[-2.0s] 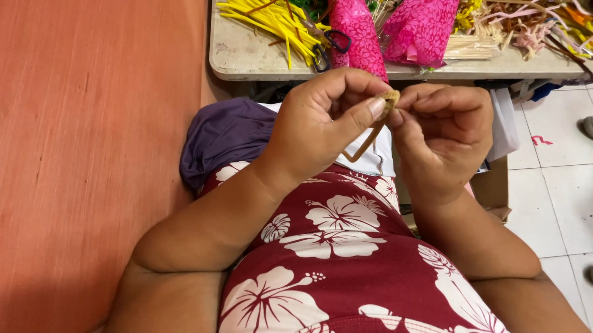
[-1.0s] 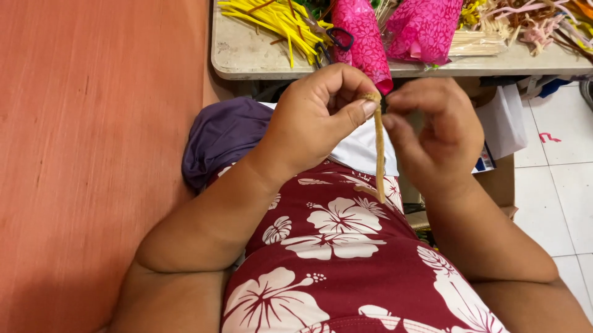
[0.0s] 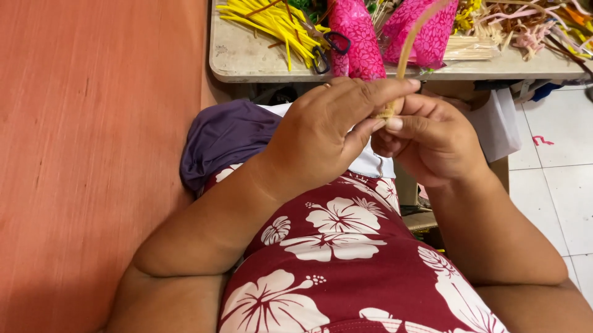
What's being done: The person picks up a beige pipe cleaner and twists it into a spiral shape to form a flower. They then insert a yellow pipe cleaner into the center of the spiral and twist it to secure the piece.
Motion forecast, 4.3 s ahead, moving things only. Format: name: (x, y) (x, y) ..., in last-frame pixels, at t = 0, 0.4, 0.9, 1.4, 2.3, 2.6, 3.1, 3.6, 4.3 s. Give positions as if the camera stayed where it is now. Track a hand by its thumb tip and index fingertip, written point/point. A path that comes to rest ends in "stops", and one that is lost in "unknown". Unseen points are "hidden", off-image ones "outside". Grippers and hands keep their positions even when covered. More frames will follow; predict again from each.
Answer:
beige pipe cleaner: (390, 108) (378, 106) (375, 109) (380, 117) (373, 119) (375, 118) (382, 110) (387, 102) (388, 112)
left hand: (377, 117)/(410, 88) (363, 88)/(374, 81) (371, 112)/(371, 111) (383, 129)/(373, 125) (374, 127)/(364, 135) (368, 130)/(370, 131) (376, 123)/(370, 119) (386, 115)/(385, 107) (391, 124)/(388, 118)
right hand: (391, 121)/(388, 128) (388, 115)/(389, 112) (397, 112)/(405, 107) (389, 108)/(384, 99) (389, 109)/(394, 112) (381, 113)/(391, 110) (391, 112)/(397, 111) (395, 105)/(402, 99) (401, 108)/(411, 100)

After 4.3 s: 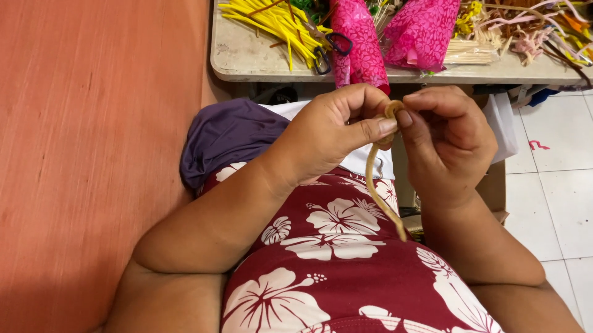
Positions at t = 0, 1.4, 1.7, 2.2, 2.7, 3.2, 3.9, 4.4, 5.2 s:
beige pipe cleaner: (392, 113) (381, 136) (380, 150) (390, 108) (389, 113) (388, 116) (369, 99) (370, 89) (372, 94)
left hand: (395, 125)/(392, 119) (385, 149)/(384, 113) (375, 147)/(378, 135) (386, 119)/(375, 87) (390, 124)/(382, 96) (388, 127)/(386, 99) (365, 97)/(363, 89) (363, 90)/(353, 81) (368, 91)/(367, 81)
right hand: (405, 109)/(416, 101) (396, 142)/(395, 132) (387, 147)/(393, 148) (398, 122)/(422, 99) (401, 116)/(416, 105) (408, 116)/(407, 118) (400, 101)/(404, 72) (365, 108)/(378, 94) (362, 117)/(376, 102)

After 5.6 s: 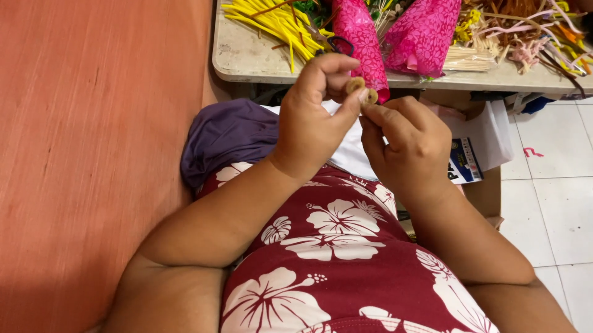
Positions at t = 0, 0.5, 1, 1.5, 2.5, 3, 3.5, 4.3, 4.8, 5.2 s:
beige pipe cleaner: (363, 92) (370, 112) (373, 105) (375, 109) (383, 109) (383, 117) (380, 108) (375, 119) (384, 110) (384, 110)
left hand: (362, 91)/(355, 66) (367, 112)/(373, 94) (376, 123)/(383, 96) (378, 127)/(385, 104) (390, 133)/(387, 94) (385, 118)/(376, 114) (390, 122)/(384, 113) (377, 124)/(376, 126) (384, 119)/(382, 106) (385, 117)/(383, 111)
right hand: (369, 109)/(365, 107) (382, 106)/(386, 113) (387, 107)/(386, 107) (391, 109)/(390, 110) (397, 110)/(415, 125) (393, 114)/(412, 129) (390, 109)/(399, 109) (396, 105)/(394, 104) (404, 108)/(404, 105) (401, 108)/(401, 103)

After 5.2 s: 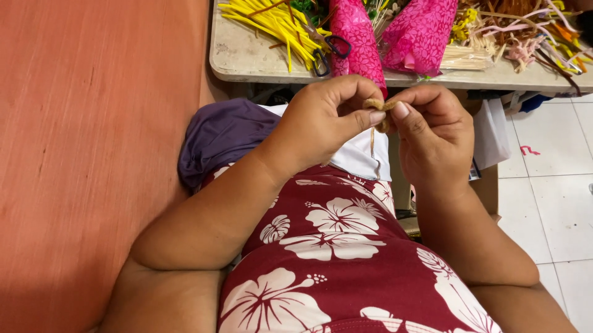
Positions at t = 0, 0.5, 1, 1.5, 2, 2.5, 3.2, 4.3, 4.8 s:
beige pipe cleaner: (382, 108) (382, 110) (385, 107) (387, 110) (385, 111) (376, 90) (376, 104) (378, 110) (389, 118)
left hand: (382, 115)/(380, 110) (382, 118)/(380, 105) (385, 112)/(378, 95) (390, 117)/(382, 99) (389, 117)/(384, 97) (376, 97)/(366, 85) (372, 103)/(376, 98) (378, 117)/(375, 116) (389, 132)/(384, 127)
right hand: (399, 107)/(398, 102) (399, 107)/(404, 101) (397, 110)/(414, 101) (403, 111)/(411, 108) (400, 108)/(406, 109) (404, 107)/(411, 79) (402, 100)/(402, 92) (383, 122)/(392, 118) (398, 109)/(403, 111)

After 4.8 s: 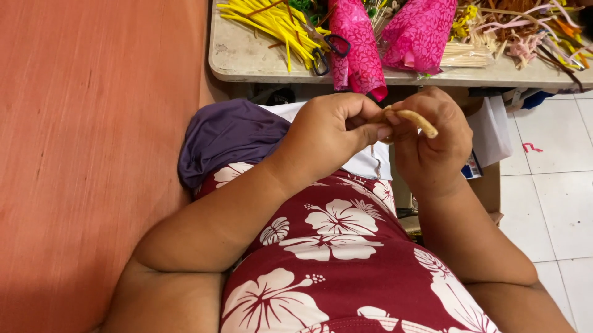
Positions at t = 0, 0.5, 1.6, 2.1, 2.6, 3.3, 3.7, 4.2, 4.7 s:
beige pipe cleaner: (389, 117) (383, 108) (388, 119) (388, 104) (386, 106) (380, 111) (386, 119) (386, 113) (383, 112)
left hand: (389, 132)/(384, 127) (386, 118)/(380, 115) (386, 129)/(372, 131) (386, 113)/(381, 106) (383, 112)/(379, 111) (385, 120)/(382, 121) (383, 124)/(386, 116) (385, 118)/(381, 108) (383, 117)/(381, 113)
right hand: (397, 109)/(403, 110) (413, 112)/(412, 100) (388, 120)/(403, 118) (399, 115)/(412, 98) (393, 120)/(412, 104) (390, 106)/(385, 102) (400, 98)/(397, 91) (399, 108)/(405, 97) (399, 110)/(406, 106)

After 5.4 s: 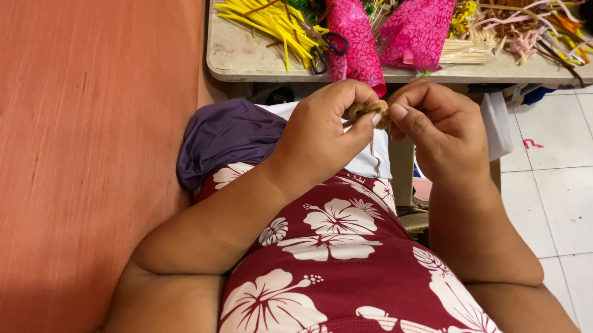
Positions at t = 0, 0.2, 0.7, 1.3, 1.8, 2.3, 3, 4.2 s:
beige pipe cleaner: (373, 112) (371, 111) (373, 113) (369, 122) (375, 119) (377, 126) (366, 119) (373, 115)
left hand: (372, 117)/(375, 109) (371, 119)/(378, 103) (377, 117)/(373, 101) (374, 132)/(375, 119) (376, 125)/(372, 116) (378, 132)/(375, 125) (376, 128)/(370, 102) (376, 124)/(373, 112)
right hand: (396, 107)/(395, 116) (396, 106)/(394, 114) (389, 109)/(387, 110) (391, 132)/(382, 121) (391, 120)/(401, 108) (389, 122)/(403, 115) (385, 126)/(380, 114) (387, 119)/(387, 119)

